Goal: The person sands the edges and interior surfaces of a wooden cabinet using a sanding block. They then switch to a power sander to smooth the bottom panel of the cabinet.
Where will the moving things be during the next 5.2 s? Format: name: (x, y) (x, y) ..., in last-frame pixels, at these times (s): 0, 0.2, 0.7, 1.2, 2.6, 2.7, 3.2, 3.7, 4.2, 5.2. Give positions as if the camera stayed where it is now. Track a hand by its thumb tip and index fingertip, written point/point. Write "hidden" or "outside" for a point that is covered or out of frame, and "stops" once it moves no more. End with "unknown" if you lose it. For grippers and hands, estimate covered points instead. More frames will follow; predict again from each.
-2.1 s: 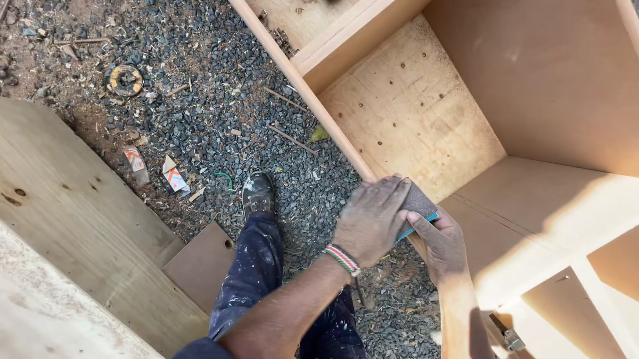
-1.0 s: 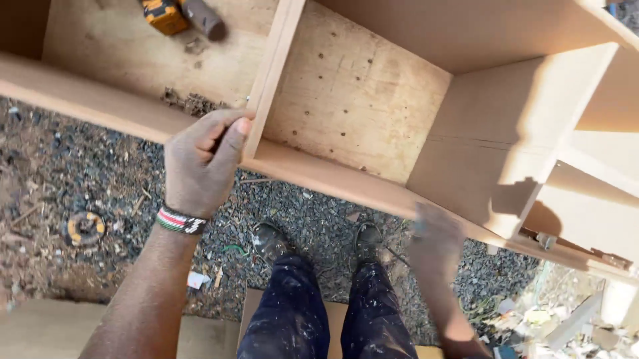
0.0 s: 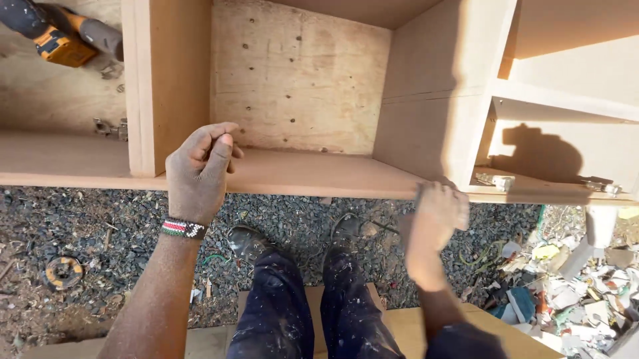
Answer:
sandpaper-wrapped sanding block: (423, 193) (298, 189) (318, 197) (343, 189) hidden hidden (449, 208) (460, 205) (370, 201) (361, 207)
left hand: (226, 135)/(235, 125) (286, 132)/(291, 130) (266, 150)/(259, 158) (281, 153)/(264, 172) (268, 159)/(269, 178) (281, 168)/(273, 180) (352, 156)/(350, 180) (360, 160)/(349, 181) (352, 157)/(349, 161) (346, 157)/(345, 161)
right hand: (422, 191)/(424, 197) (266, 214)/(258, 185) (312, 223)/(293, 191) (339, 210)/(325, 190) (427, 198)/(417, 203) (467, 211)/(444, 209) (474, 202)/(451, 209) (484, 198)/(494, 220) (343, 216)/(338, 186) (337, 227)/(334, 189)

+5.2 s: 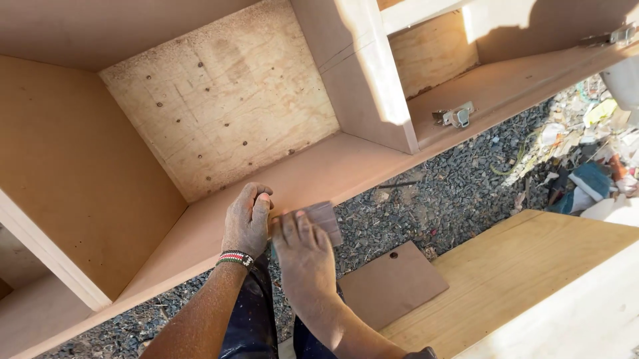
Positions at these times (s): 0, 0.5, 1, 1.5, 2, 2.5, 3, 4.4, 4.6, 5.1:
sandpaper-wrapped sanding block: (313, 225) (302, 214) (393, 182) (461, 161) (407, 165) (423, 160) (440, 154) (471, 154) (396, 176) (478, 159)
left hand: (264, 194)/(272, 192) (158, 188)/(182, 187) (214, 177)/(244, 182) (282, 187)/(298, 191) (359, 154)/(355, 171) (447, 108)/(423, 107) (444, 107)/(403, 113) (442, 102)/(416, 108) (440, 102)/(419, 109) (357, 120)/(364, 136)
right hand: (297, 259)/(276, 224) (302, 231)/(292, 211) (343, 219)/(336, 183) (454, 170)/(468, 148) (452, 152)/(428, 153) (506, 133)/(476, 126) (453, 148)/(437, 154) (431, 156)/(432, 142) (372, 183)/(370, 175) (450, 165)/(447, 151)

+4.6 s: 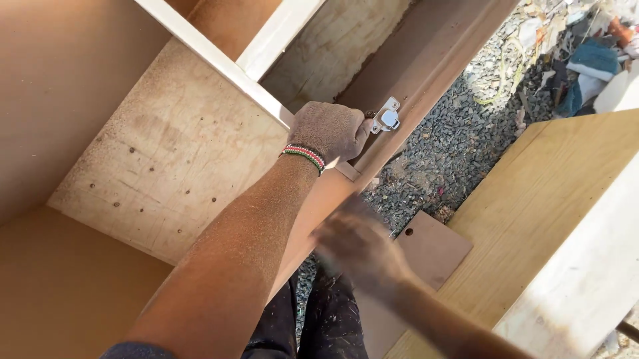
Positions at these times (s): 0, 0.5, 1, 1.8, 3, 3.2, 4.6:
sandpaper-wrapped sanding block: (351, 221) (428, 176) (379, 201) (338, 230) (458, 145) (379, 193) (420, 163)
left hand: (367, 122)/(352, 130) (286, 182)/(301, 195) (293, 228)/(299, 233) (260, 244)/(281, 228) (382, 103)/(373, 109) (385, 108)/(366, 114) (389, 118)/(367, 119)
right hand: (329, 239)/(323, 233) (403, 189)/(392, 178) (373, 222)/(345, 209) (335, 247)/(330, 247) (455, 124)/(480, 109) (368, 174)/(407, 162) (399, 147)/(422, 150)

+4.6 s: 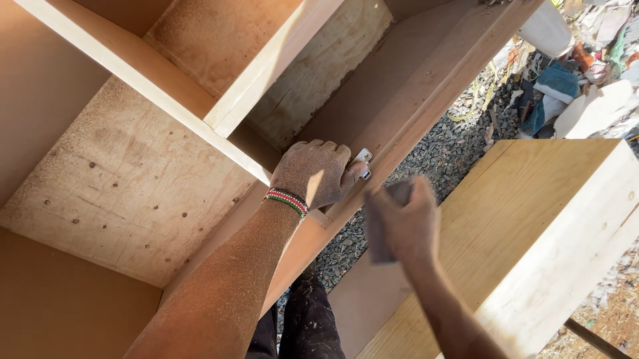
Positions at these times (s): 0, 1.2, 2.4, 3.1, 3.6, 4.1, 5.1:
sandpaper-wrapped sanding block: (387, 217) (446, 116) hidden (461, 106) (443, 119) (372, 221) (433, 169)
left hand: (360, 169)/(339, 165) (352, 174)/(349, 160) (351, 169)/(349, 152) (352, 168)/(353, 152) (353, 169)/(340, 159) (354, 163)/(336, 163) (359, 165)/(337, 158)
right hand: (368, 201)/(390, 203) (461, 109)/(449, 110) (393, 183)/(377, 176) (481, 99)/(457, 104) (450, 112)/(444, 111) (360, 224)/(348, 212) (399, 202)/(379, 184)

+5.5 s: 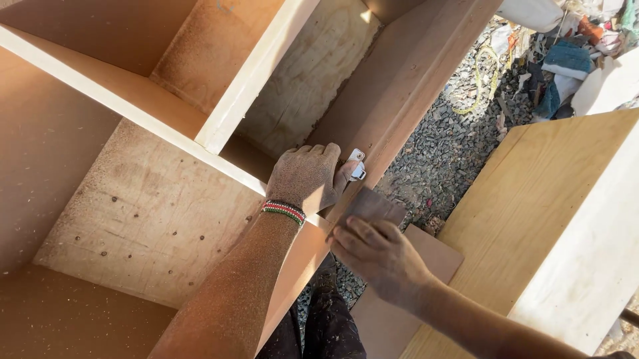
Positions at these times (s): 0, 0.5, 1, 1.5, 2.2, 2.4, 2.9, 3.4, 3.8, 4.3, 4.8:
sandpaper-wrapped sanding block: (369, 217) (368, 209) (473, 119) (456, 120) (432, 120) (362, 179) (429, 108) (448, 83) (465, 62) (444, 88) (416, 135)
left hand: (352, 164)/(330, 160) (351, 165)/(328, 161) (345, 157)/(326, 162) (344, 159)/(333, 169) (349, 170)/(345, 165) (345, 172)/(342, 164) (348, 168)/(344, 163) (347, 170)/(339, 167) (349, 168)/(341, 164) (349, 178)/(326, 178) (329, 199)/(313, 186)
right hand: (376, 238)/(342, 226) (360, 231)/(338, 233) (473, 125)/(473, 109) (421, 129)/(416, 130) (441, 89)/(453, 99) (366, 173)/(384, 162) (464, 81)/(443, 76) (455, 87)/(441, 86) (472, 40)/(472, 63) (470, 40)/(466, 54) (446, 97)/(412, 77)

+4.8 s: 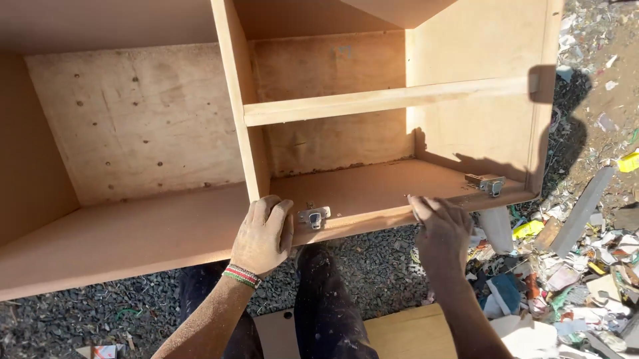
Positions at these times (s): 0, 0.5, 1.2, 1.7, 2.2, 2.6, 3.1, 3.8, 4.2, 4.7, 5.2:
sandpaper-wrapped sanding block: (377, 234) (338, 246) (381, 236) (454, 232) (355, 249) (501, 227) (460, 210) (510, 229) (427, 227) (437, 231) (373, 231)
left hand: (289, 217)/(288, 200) (268, 199)/(251, 201) (259, 195)/(248, 205) (268, 198)/(254, 202) (320, 201)/(311, 198) (333, 204)/(317, 208) (316, 201)/(319, 210) (330, 203)/(323, 212) (311, 201)/(313, 204) (315, 207)/(317, 206) (304, 195)/(313, 202)
right hand: (414, 229)/(406, 198) (336, 276)/(312, 244) (355, 260)/(337, 230) (415, 244)/(405, 215) (340, 256)/(333, 235) (524, 209)/(544, 209) (480, 208)/(467, 198) (503, 222)/(514, 216) (398, 244)/(393, 218) (409, 240)/(404, 218) (352, 240)/(351, 235)

